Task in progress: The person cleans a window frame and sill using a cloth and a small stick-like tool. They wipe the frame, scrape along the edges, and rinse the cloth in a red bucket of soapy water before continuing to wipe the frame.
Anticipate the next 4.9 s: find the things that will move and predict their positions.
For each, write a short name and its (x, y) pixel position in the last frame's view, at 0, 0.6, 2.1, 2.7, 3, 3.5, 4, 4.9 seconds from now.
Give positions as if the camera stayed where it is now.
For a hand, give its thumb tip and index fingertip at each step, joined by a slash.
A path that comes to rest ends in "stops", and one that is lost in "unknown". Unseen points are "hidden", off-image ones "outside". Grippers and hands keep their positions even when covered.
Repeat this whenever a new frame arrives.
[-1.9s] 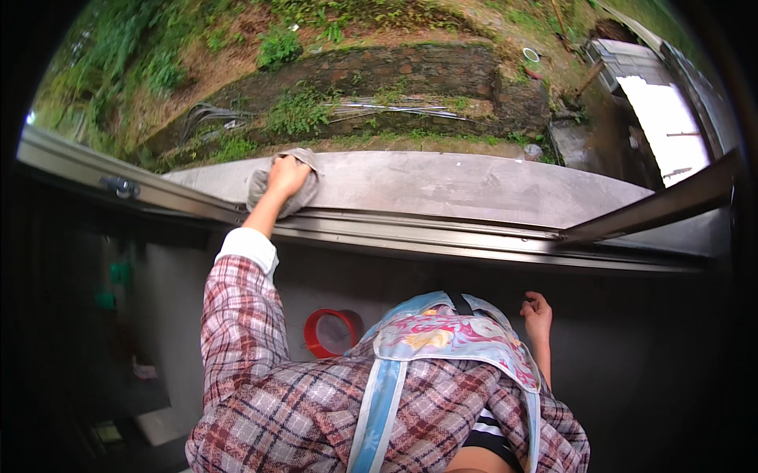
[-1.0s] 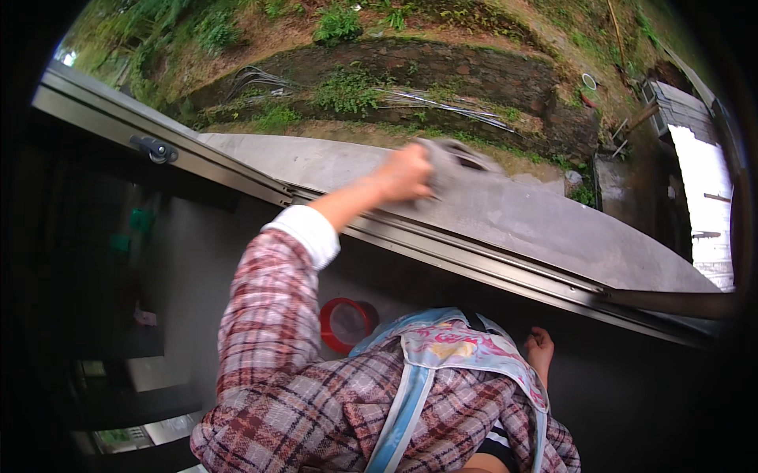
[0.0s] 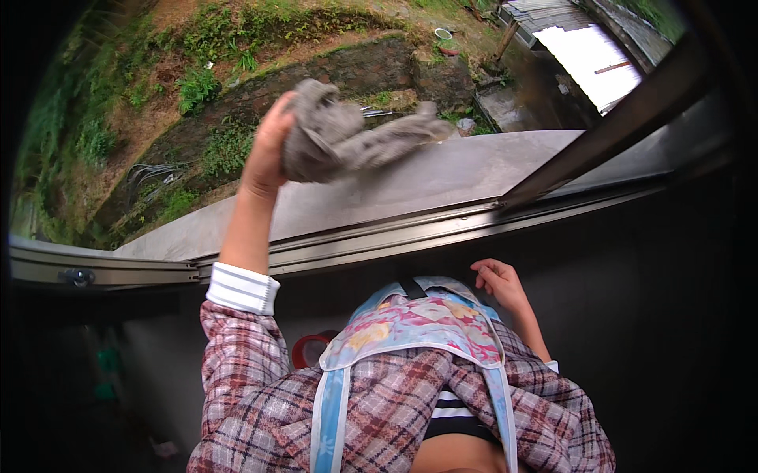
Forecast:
grey cloth: (338, 136) (268, 356) outside outside outside (340, 434) (297, 377) (261, 353)
left hand: (291, 106)/(308, 89) (205, 406)/(183, 356) outside outside outside (308, 468)/(306, 462) (282, 408)/(282, 403) (247, 370)/(249, 370)
right hand: (480, 270)/(472, 268) (509, 277)/(482, 291) (443, 369)/(435, 367) (425, 376)/(417, 373) (410, 422)/(383, 417) (362, 403)/(364, 397) (310, 350)/(308, 352) (291, 330)/(291, 328)

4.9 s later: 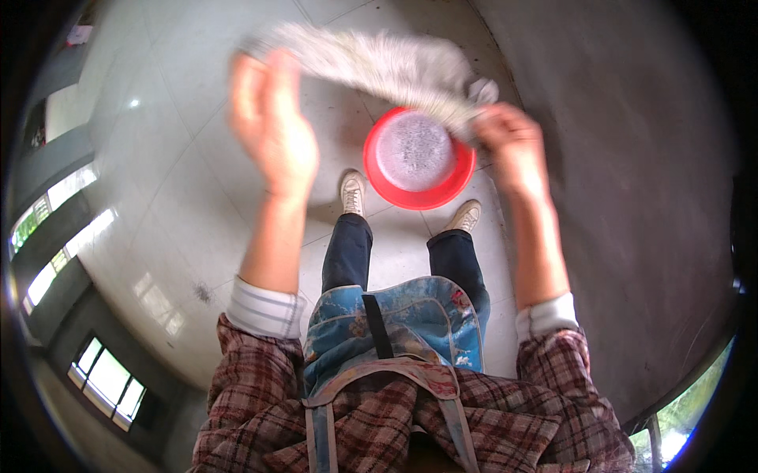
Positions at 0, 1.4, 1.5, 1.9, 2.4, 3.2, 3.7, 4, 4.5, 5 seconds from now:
grey cloth: (379, 69) (392, 167) (396, 168) (418, 169) (418, 159) (398, 192) (407, 165) (416, 173) (415, 158) (445, 198)
left hand: (303, 57)/(308, 64) (409, 204)/(401, 180) (412, 183)/(400, 160) (402, 156)/(410, 165) (401, 160)/(411, 161) (390, 152)/(407, 154) (378, 150)/(380, 148) (404, 159)/(408, 151) (411, 174)/(409, 163) (426, 166)/(440, 179)
right hand: (472, 122)/(469, 116) (419, 191)/(419, 171) (420, 189)/(422, 171) (432, 179)/(427, 167) (408, 175)/(413, 169) (384, 217)/(394, 196) (429, 160)/(441, 152) (412, 182)/(421, 156) (432, 176)/(436, 164) (448, 209)/(453, 187)

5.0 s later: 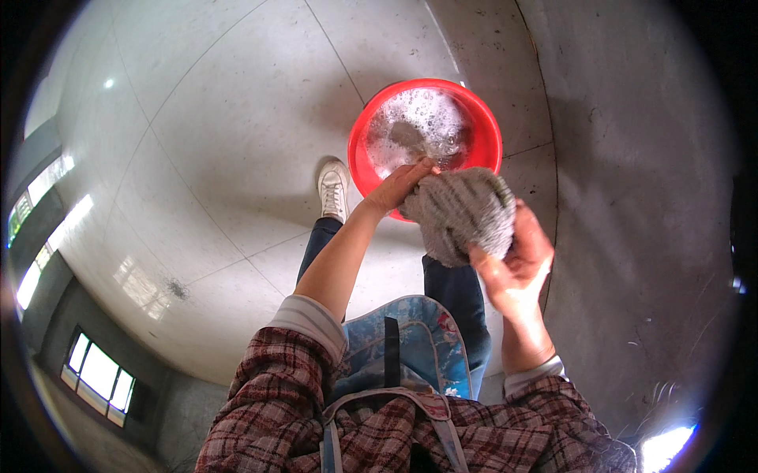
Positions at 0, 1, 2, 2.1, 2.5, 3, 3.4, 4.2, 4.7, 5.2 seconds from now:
grey cloth: (459, 213) (412, 175) (430, 166) (432, 172) (452, 225) (443, 172) (444, 184) (475, 223) (447, 200) (451, 228)
left hand: (430, 159)/(445, 175) (410, 188)/(438, 185) (444, 196)/(417, 161) (445, 199)/(429, 169) (437, 241)/(486, 252) (459, 208)/(448, 199) (441, 208)/(442, 182) (477, 230)/(476, 223) (487, 257)/(492, 246) (360, 158)/(381, 168)
right hand: (473, 246)/(484, 213) (470, 201)/(465, 180) (432, 155)/(440, 140) (437, 165)/(440, 140) (496, 209)/(429, 155) (432, 177)/(433, 157) (438, 184)/(450, 163) (495, 187)/(479, 185) (445, 177)/(434, 195) (528, 219)/(506, 207)

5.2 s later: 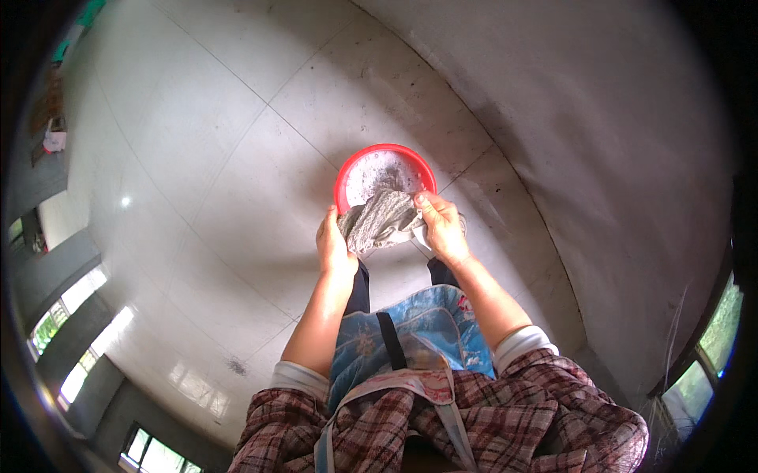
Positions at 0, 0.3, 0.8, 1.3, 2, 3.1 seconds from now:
grey cloth: (384, 221) (432, 207) (621, 333) hidden hidden hidden
left hand: (329, 203)/(343, 206) (312, 171)/(325, 176) (541, 322)/(547, 302) (721, 320)/(723, 279) unknown
right hand: (419, 199)/(408, 199) (516, 241)/(518, 202) (667, 363)/(676, 338) (639, 436)/(664, 421) (710, 246)/(714, 241) unknown

